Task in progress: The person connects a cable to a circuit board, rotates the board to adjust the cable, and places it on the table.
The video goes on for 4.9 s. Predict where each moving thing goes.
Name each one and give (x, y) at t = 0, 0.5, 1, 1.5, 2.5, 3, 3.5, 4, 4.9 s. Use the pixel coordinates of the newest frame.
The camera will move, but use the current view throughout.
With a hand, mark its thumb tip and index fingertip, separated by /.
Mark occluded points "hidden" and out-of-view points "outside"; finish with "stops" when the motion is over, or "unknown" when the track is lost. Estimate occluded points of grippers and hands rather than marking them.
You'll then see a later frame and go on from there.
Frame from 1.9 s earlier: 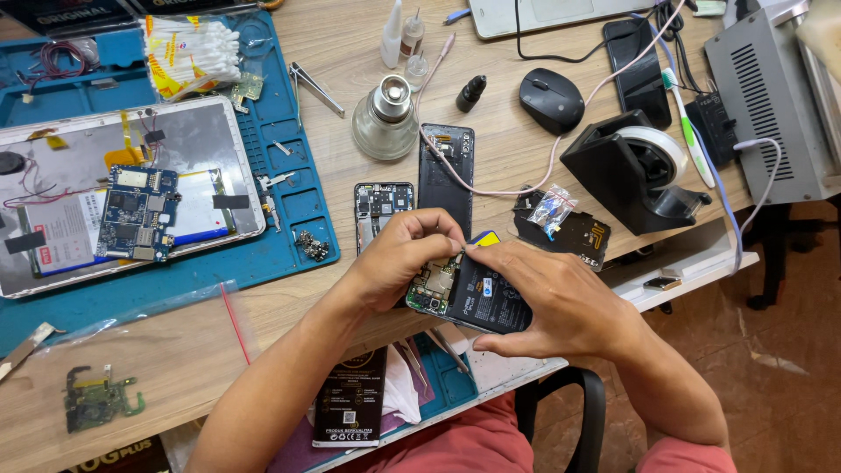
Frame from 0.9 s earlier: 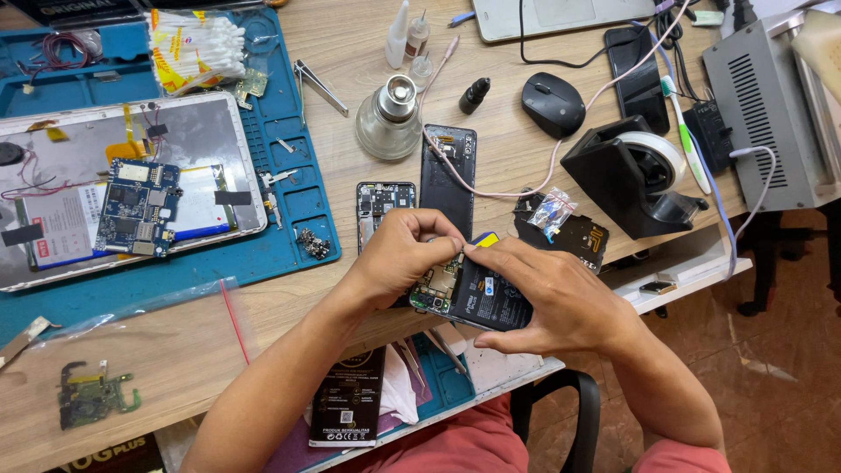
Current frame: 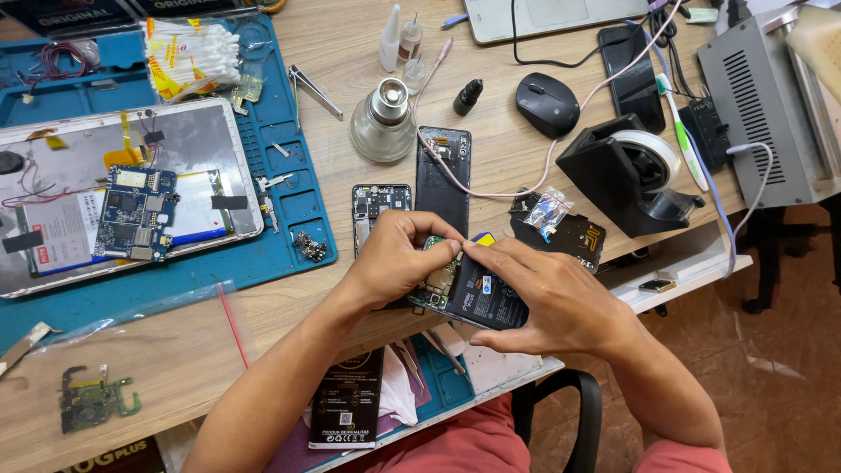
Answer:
right hand: (471, 340)/(462, 247) (470, 340)/(462, 246) (482, 287)/(470, 241) (471, 245)/(469, 248) (463, 309)/(465, 251) (462, 309)/(462, 252) (467, 313)/(466, 253) (458, 303)/(465, 249) (461, 303)/(465, 245)

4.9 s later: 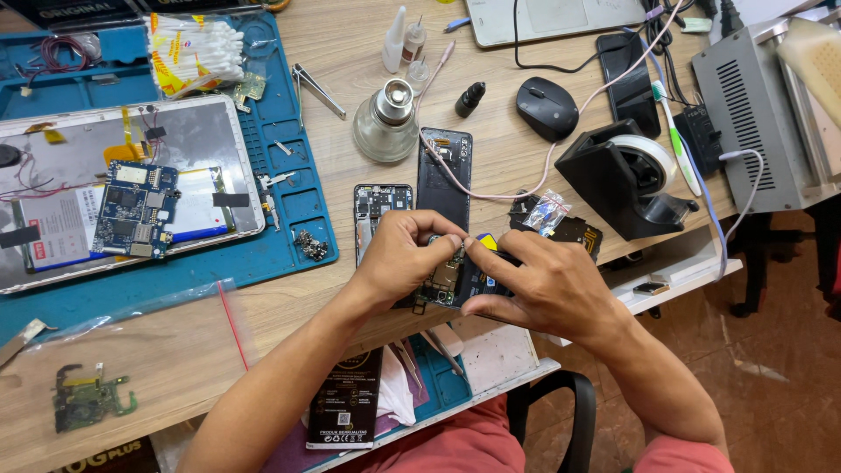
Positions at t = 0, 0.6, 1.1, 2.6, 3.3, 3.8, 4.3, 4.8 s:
right hand: (464, 302)/(468, 245) (465, 305)/(469, 245) (465, 327)/(471, 246) (460, 323)/(467, 252) (465, 327)/(469, 257) (465, 338)/(465, 254) stops

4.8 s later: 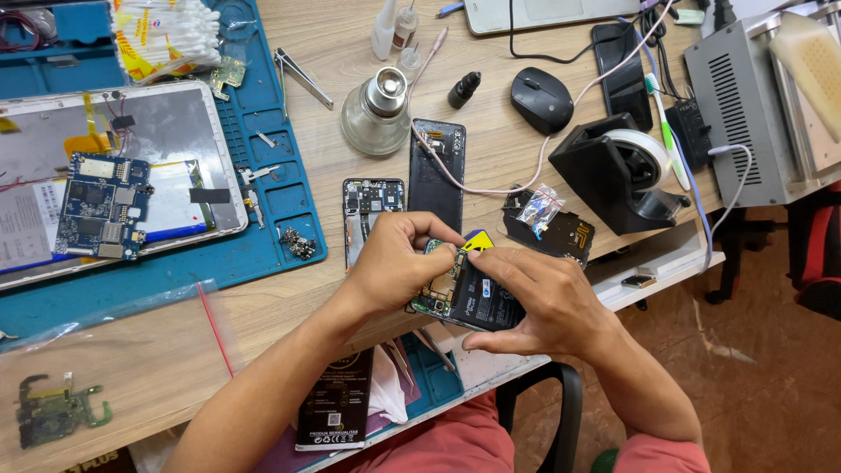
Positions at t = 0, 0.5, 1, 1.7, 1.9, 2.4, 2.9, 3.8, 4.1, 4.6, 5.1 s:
left hand: (444, 250)/(459, 241) (444, 250)/(460, 243) (458, 258)/(474, 249) (464, 263)/(478, 250) (464, 264)/(477, 251) (464, 263)/(477, 250) stops
right hand: (459, 339)/(465, 255) (457, 335)/(460, 256) (461, 310)/(475, 259) (469, 307)/(485, 260) (468, 311)/(482, 262) (467, 315)/(481, 263) (463, 316)/(478, 263) (458, 318)/(472, 264) stops

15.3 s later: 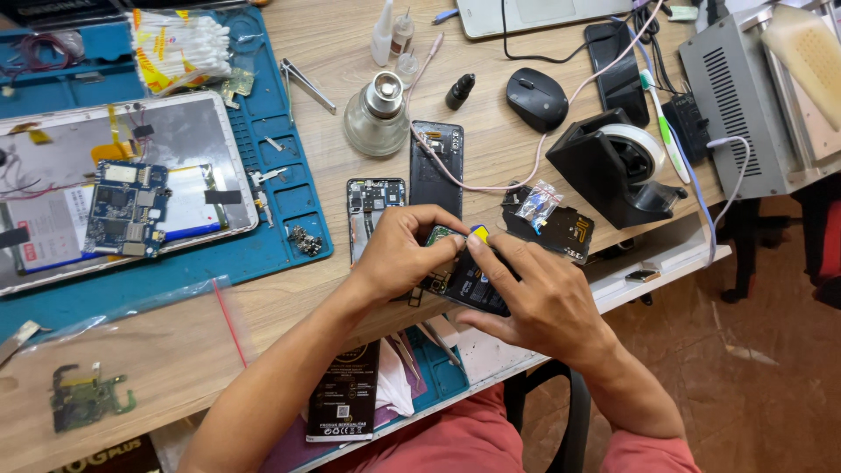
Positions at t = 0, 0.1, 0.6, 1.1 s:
opened smartphone with green circuit board and black battery: (473, 276) (472, 277) (464, 307) (350, 373)
left hand: (457, 239)/(469, 229) (457, 239)/(468, 229) (340, 239)/(375, 209) (218, 444)/(220, 410)
right hand: (456, 306)/(465, 235) (458, 306)/(463, 241) (454, 341)/(456, 268) (356, 400)/(329, 345)

